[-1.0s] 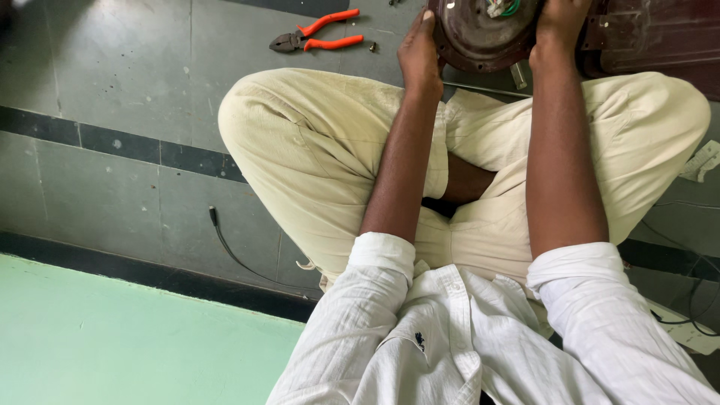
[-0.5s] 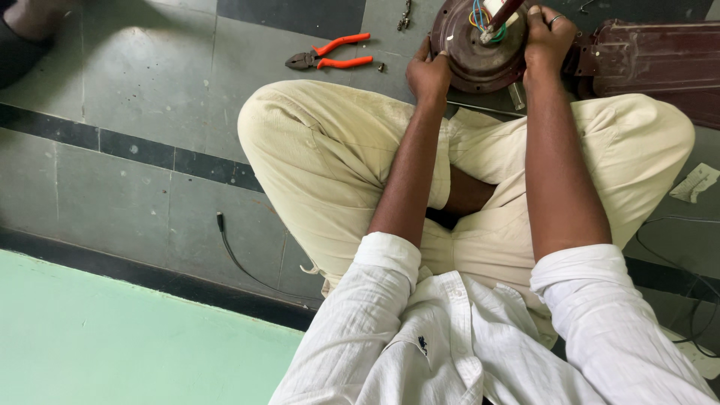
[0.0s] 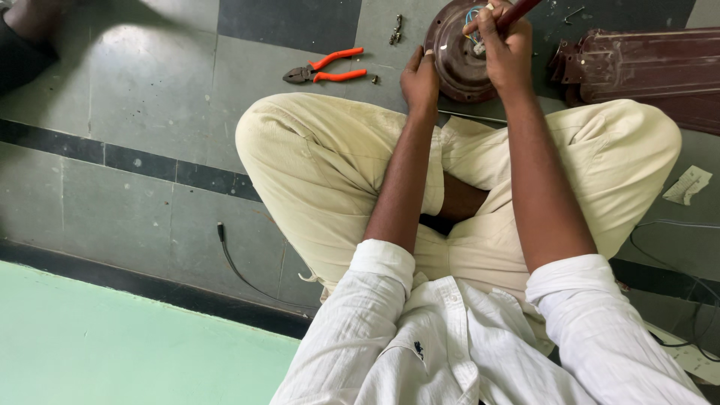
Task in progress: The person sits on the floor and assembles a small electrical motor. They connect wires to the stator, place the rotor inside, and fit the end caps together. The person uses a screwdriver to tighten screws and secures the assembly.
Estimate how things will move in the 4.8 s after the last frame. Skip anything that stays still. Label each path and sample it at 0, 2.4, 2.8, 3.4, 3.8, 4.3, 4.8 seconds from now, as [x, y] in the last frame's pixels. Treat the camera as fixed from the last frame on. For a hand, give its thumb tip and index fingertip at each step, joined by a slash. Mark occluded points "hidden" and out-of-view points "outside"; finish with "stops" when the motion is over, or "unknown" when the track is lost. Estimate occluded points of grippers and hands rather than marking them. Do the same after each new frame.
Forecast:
copper-wound stator with maroon cover and downrod: [472, 49] hidden [497, 42] [468, 44] outside outside outside
maroon bowl-shaped motor end cap: hidden [451, 44] [451, 44] [461, 48] [466, 50] [472, 62] [472, 65]
pink metal rotor ring: hidden [463, 46] [464, 46] [465, 47] [466, 47] [472, 58] [472, 60]
left hand: [426, 49]/[425, 45] [445, 37]/[409, 17] [439, 30]/[468, 24] [416, 24]/[437, 13] outside [240, 10]/outside [247, 10]/outside

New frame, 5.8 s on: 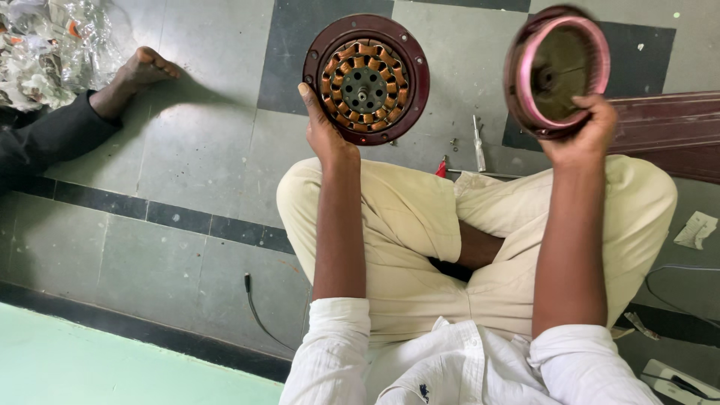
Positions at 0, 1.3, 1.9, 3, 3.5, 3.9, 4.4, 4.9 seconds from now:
copper-wound stator with maroon cover and downrod: [366, 81] [406, 101] [418, 99] [420, 96] [420, 98] [421, 102] [424, 105] [419, 101]
maroon bowl-shaped motor end cap: [556, 74] [611, 117] [559, 113] [528, 111] [514, 115] [504, 115] [494, 118] [494, 108]
pink metal rotor ring: [565, 72] [613, 114] [561, 110] [527, 109] [509, 111] [496, 112] [489, 115] [488, 106]
left hand: [303, 91]/[328, 85] [353, 104]/[373, 88] [365, 102]/[385, 89] [374, 99]/[388, 90] [377, 97]/[387, 87] [392, 99]/[396, 94] [412, 95]/[403, 93] [423, 108]/[398, 105]
right hand: [580, 99]/[572, 74] [636, 119]/[581, 84] [600, 113]/[550, 82] [564, 107]/[527, 81] [578, 107]/[540, 77] [568, 105]/[532, 78] [550, 101]/[513, 79] [551, 84]/[509, 73]

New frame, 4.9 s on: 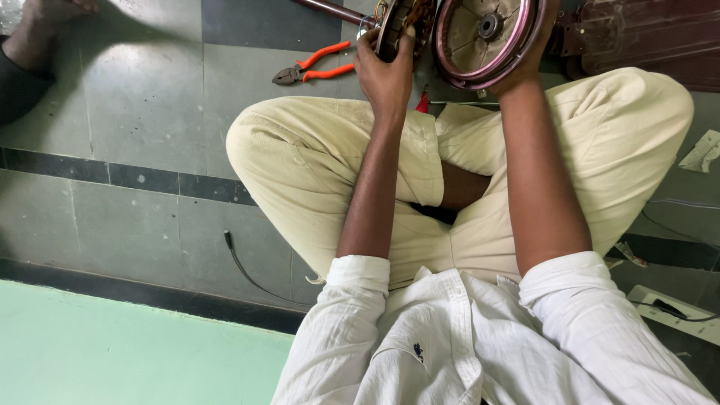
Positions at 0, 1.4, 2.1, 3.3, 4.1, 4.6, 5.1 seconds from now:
copper-wound stator with maroon cover and downrod: [402, 25] outside outside outside outside outside outside
maroon bowl-shaped motor end cap: [491, 27] outside outside outside outside outside outside
pink metal rotor ring: [484, 25] outside [451, 2] outside outside outside outside
left hand: [407, 33]/[377, 32] [419, 33]/outside [413, 5]/outside [434, 15]/outside [420, 11]/outside [369, 6]/outside [364, 7]/outside

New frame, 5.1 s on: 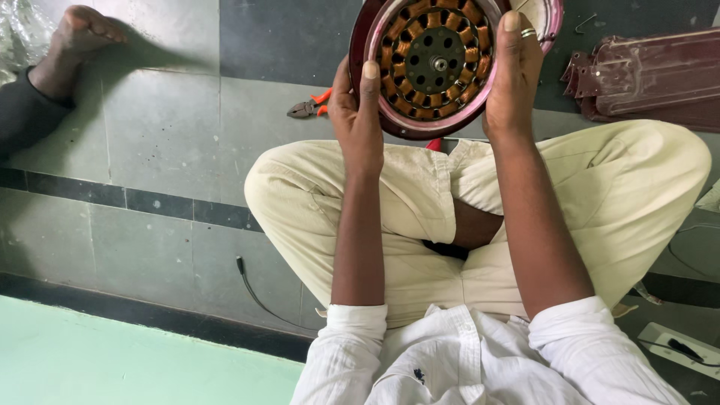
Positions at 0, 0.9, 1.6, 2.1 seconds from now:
copper-wound stator with maroon cover and downrod: [432, 58] [428, 70] [444, 78] [464, 83]
pink metal rotor ring: [435, 61] [433, 69] [446, 78] [474, 77]
left hand: [370, 69]/[367, 46] [358, 100]/[409, 68] [386, 107]/[444, 72] [397, 99]/[459, 72]
right hand: [515, 23]/[482, 5] [498, 12]/[500, 32] [434, 147]/[478, 33] [450, 114]/[468, 85]

